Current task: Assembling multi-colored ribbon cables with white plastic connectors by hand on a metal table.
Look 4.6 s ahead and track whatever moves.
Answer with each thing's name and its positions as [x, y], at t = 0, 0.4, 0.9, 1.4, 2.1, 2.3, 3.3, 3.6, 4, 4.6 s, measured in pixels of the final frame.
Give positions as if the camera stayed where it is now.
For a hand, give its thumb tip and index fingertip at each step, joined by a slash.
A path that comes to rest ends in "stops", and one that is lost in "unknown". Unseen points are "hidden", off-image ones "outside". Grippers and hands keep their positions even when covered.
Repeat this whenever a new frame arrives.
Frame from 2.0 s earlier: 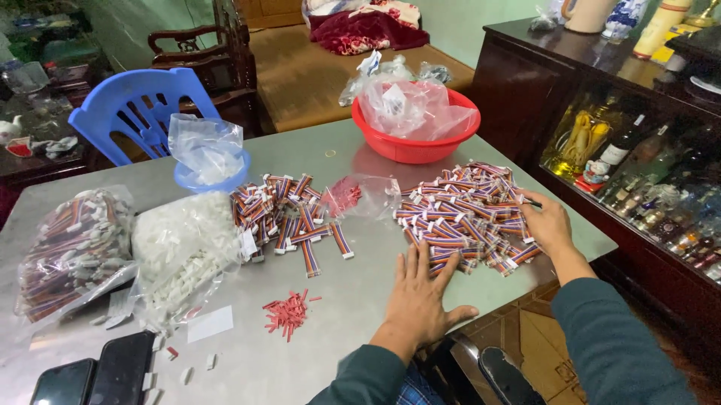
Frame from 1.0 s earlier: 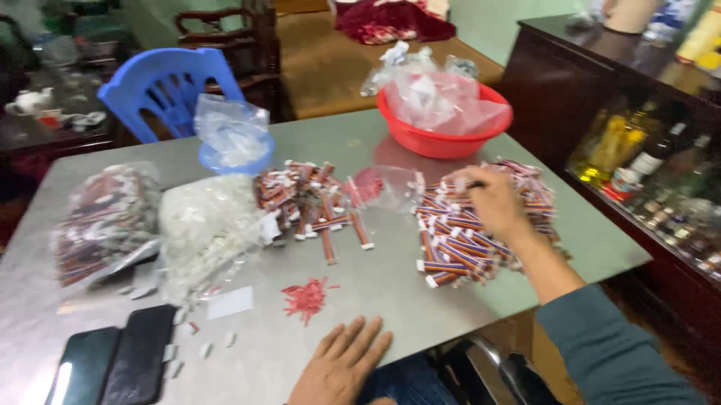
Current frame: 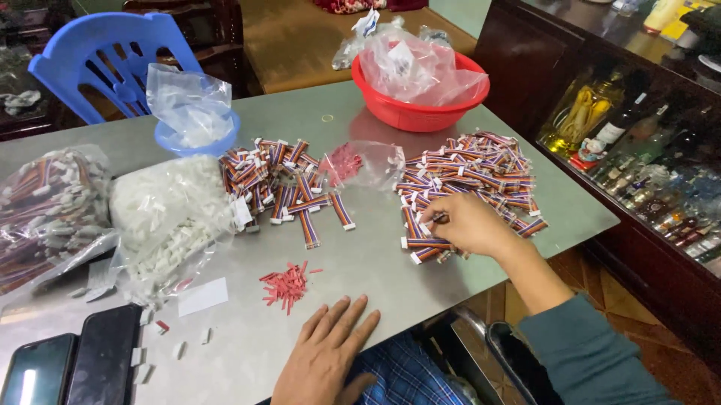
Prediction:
small black tool with white connector tip: [437, 218] [433, 227] [416, 231] [426, 229] [404, 282] [405, 281] [376, 295] [417, 279] [483, 198] [406, 227]
striped ribbon cable with white connectors: [422, 243] [422, 243] [397, 250] [384, 266] [375, 278] [375, 280] [366, 298] [387, 290] [464, 207] hidden
striped ribbon cable with white connectors: [409, 220] [409, 220] [409, 220] [409, 220] [409, 220] [409, 220] [409, 220] [409, 220] [409, 220] [386, 235]
left hand: [374, 380]/[380, 314] [371, 371]/[379, 311] [365, 289]/[357, 253] [353, 272]/[361, 262] [348, 289]/[345, 276] [347, 290]/[347, 276] [367, 294]/[368, 286] [363, 291]/[364, 283] [433, 302]/[427, 259] [394, 280]/[387, 251]
right hand: [431, 227]/[423, 228] [439, 238]/[426, 237] [421, 245]/[412, 249] [412, 245]/[413, 232] [395, 283]/[404, 297] [395, 280]/[413, 294] [371, 294]/[389, 308] [404, 297]/[428, 292] [458, 209]/[469, 192] [400, 241]/[415, 241]

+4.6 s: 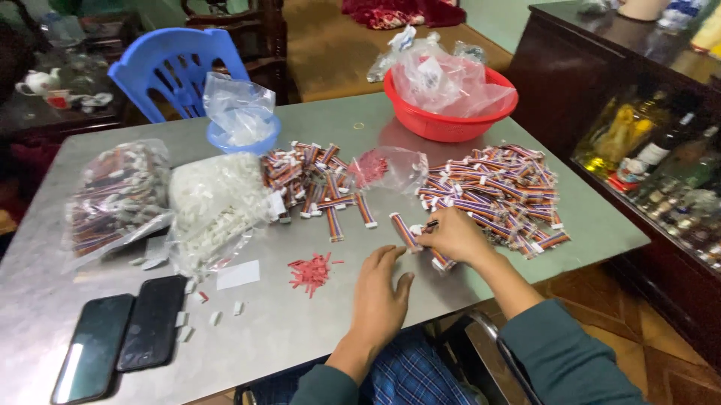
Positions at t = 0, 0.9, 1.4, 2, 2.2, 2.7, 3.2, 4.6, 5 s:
small black tool with white connector tip: [425, 228] [420, 232] [427, 224] [418, 215] [370, 181] [295, 192] [291, 168] [354, 251] [360, 242]
striped ribbon cable with white connectors: [403, 232] [399, 230] [402, 235] [401, 218] [348, 177] hidden hidden hidden hidden
small heap of ribbon cables: [305, 180] [305, 180] [305, 180] [305, 180] [305, 180] [300, 180] [301, 202] stops
left hand: [409, 276]/[404, 248] [395, 248]/[397, 235] [396, 257]/[389, 234] [356, 333]/[362, 313] [363, 329]/[369, 310] [364, 316]/[369, 305] [356, 313]/[373, 301] [343, 313]/[320, 275] [300, 279]/[289, 253]
right hand: [417, 241]/[432, 243] [408, 249]/[409, 237] [427, 243]/[419, 236] [414, 230]/[414, 217] [378, 187]/[370, 190] [311, 192]/[281, 190] [299, 171]/[276, 161] [334, 263]/[355, 255] [347, 259]/[360, 253]

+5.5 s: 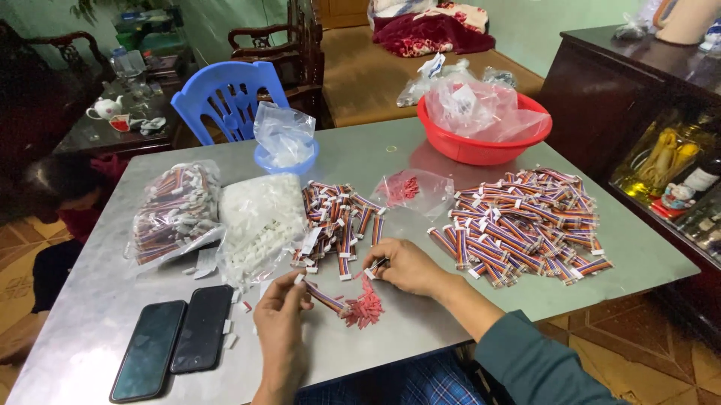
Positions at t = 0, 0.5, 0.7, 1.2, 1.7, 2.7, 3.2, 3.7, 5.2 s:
small black tool with white connector tip: [376, 268] [394, 277] [411, 274] [404, 308] [390, 320] [389, 307] [384, 305] [382, 305] [389, 288]
striped ribbon cable with white connectors: [323, 297] [324, 291] [339, 286] [372, 291] [373, 300] [375, 300] [376, 304] [372, 302] [448, 266]
striped ribbon cable with white connectors: [344, 263] [344, 263] [344, 263] [344, 263] [344, 263] [344, 263] [344, 263] [344, 263] [337, 277]
left hand: [303, 285]/[303, 271] [296, 286]/[293, 275] [315, 291]/[306, 281] [360, 299]/[359, 287] [365, 304]/[366, 291] [367, 303]/[368, 292] [371, 305]/[373, 296] [368, 304]/[370, 295] [323, 298]/[319, 285]
right hand: [379, 272]/[364, 273] [407, 281]/[379, 271] [405, 272]/[393, 275] [381, 297]/[374, 292] [387, 311]/[364, 294] [382, 305]/[393, 316] [379, 306]/[400, 317] [376, 307]/[392, 318] [403, 288]/[386, 285]

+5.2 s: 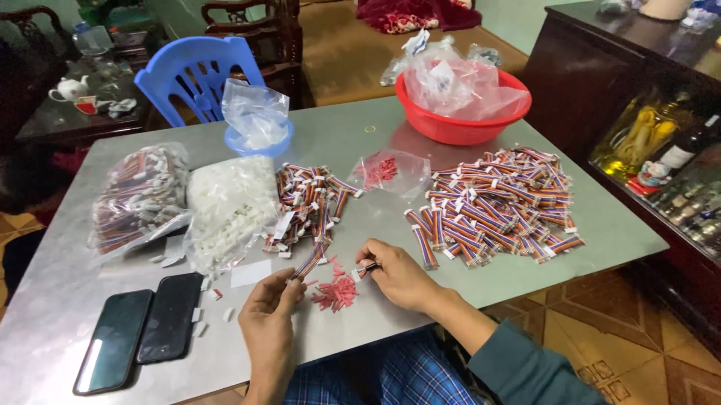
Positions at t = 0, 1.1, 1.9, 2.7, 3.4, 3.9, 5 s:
small black tool with white connector tip: [365, 270] [355, 300] [357, 303] [351, 288] [382, 280] [398, 259] [379, 261]
striped ribbon cable with white connectors: [310, 261] [341, 286] [339, 288] [341, 286] [353, 289] [414, 236] hidden
striped ribbon cable with white connectors: [322, 223] [322, 223] [322, 223] [322, 223] [322, 223] [321, 233] [315, 262]
left hand: [296, 282]/[292, 270] [327, 289]/[330, 274] [334, 289]/[341, 277] [339, 291]/[341, 280] [331, 287]/[336, 279] [326, 243]/[316, 234] [304, 282]/[302, 267]
right hand: [379, 269]/[362, 267] [341, 289]/[327, 272] [342, 296]/[333, 284] [347, 289]/[363, 300] [363, 296]/[383, 290] [400, 271]/[381, 257] [385, 267]/[357, 262]

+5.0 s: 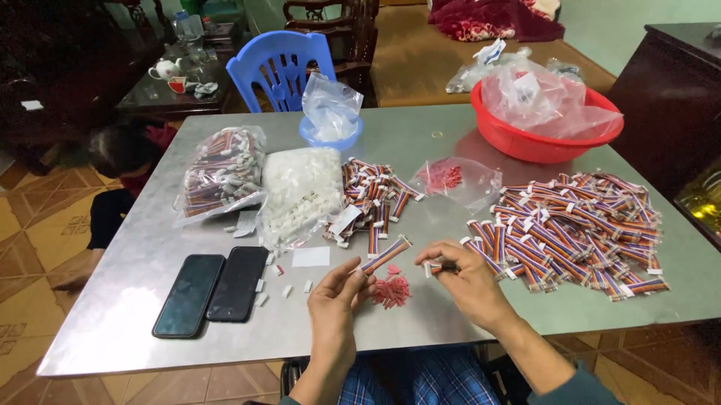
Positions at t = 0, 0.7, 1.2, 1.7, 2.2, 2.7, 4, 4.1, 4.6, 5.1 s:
small black tool with white connector tip: [437, 267] [412, 304] [414, 310] [412, 288] [406, 286] [475, 263] [426, 277] [427, 286] [412, 299] [417, 276]
striped ribbon cable with white connectors: [385, 255] [401, 287] [397, 289] [400, 287] [401, 287] [447, 256] [473, 250] stops
striped ribbon cable with white connectors: [373, 240] [373, 240] [373, 240] [373, 240] [373, 240] [373, 240] [388, 258] [395, 262] [399, 281] [395, 278]
left hand: [361, 274]/[359, 259] [390, 285]/[394, 269] [393, 287]/[399, 279] [396, 285]/[398, 276] [399, 288]/[401, 280] [384, 260]/[375, 247] [363, 273]/[362, 261] [370, 275]/[369, 262] [390, 281]/[393, 271] [387, 279]/[389, 270]
right hand: [441, 274]/[415, 264] [416, 294]/[393, 275] [400, 298]/[391, 282] [407, 288]/[423, 303] [408, 291]/[421, 303] [457, 268]/[462, 276] [428, 281]/[402, 266] [402, 285]/[396, 270] [403, 291]/[389, 275] [399, 295]/[404, 277]

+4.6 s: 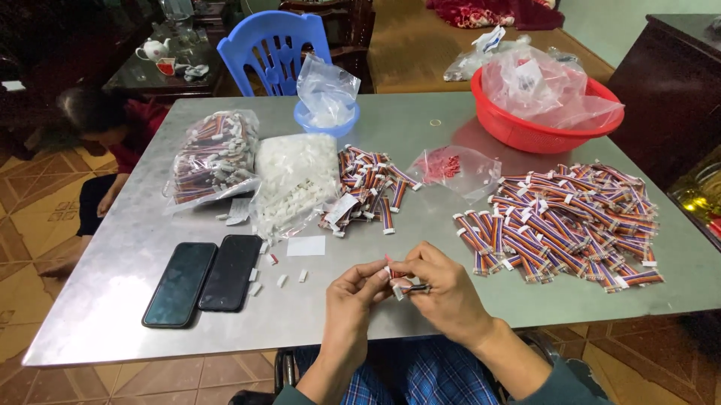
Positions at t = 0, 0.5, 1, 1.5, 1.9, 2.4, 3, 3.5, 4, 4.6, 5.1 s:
small black tool with white connector tip: [409, 290] [415, 267] [403, 273] [455, 251] [437, 258] [419, 255] [423, 253] [425, 280] [416, 283] [411, 277] [405, 277]
striped ribbon cable with white connectors: [397, 272] [392, 269] [397, 272] [444, 247] [469, 227] stops
striped ribbon cable with white connectors: [386, 215] [386, 215] [386, 215] [386, 215] [381, 214] [372, 227] [359, 231] [396, 252] [401, 274] stops
striped ribbon cable with white connectors: [398, 196] [398, 196] [398, 196] [398, 196] [402, 203] [413, 219] stops
left hand: [387, 272]/[390, 262] [384, 270]/[386, 261] [394, 274]/[396, 268] [388, 256]/[401, 234] [374, 237]/[376, 235] [352, 252]/[361, 245] [345, 249]/[346, 240] [372, 264]/[371, 253] [391, 273]/[393, 264] stops
right hand: [400, 282]/[386, 266] [396, 286]/[402, 268] [403, 276]/[420, 290] [440, 252]/[443, 257] [439, 265]/[423, 254] [420, 257]/[416, 254] [429, 259]/[406, 243] [409, 271]/[397, 260] [404, 281]/[392, 266] [404, 276]/[415, 291] [401, 278]/[415, 291]

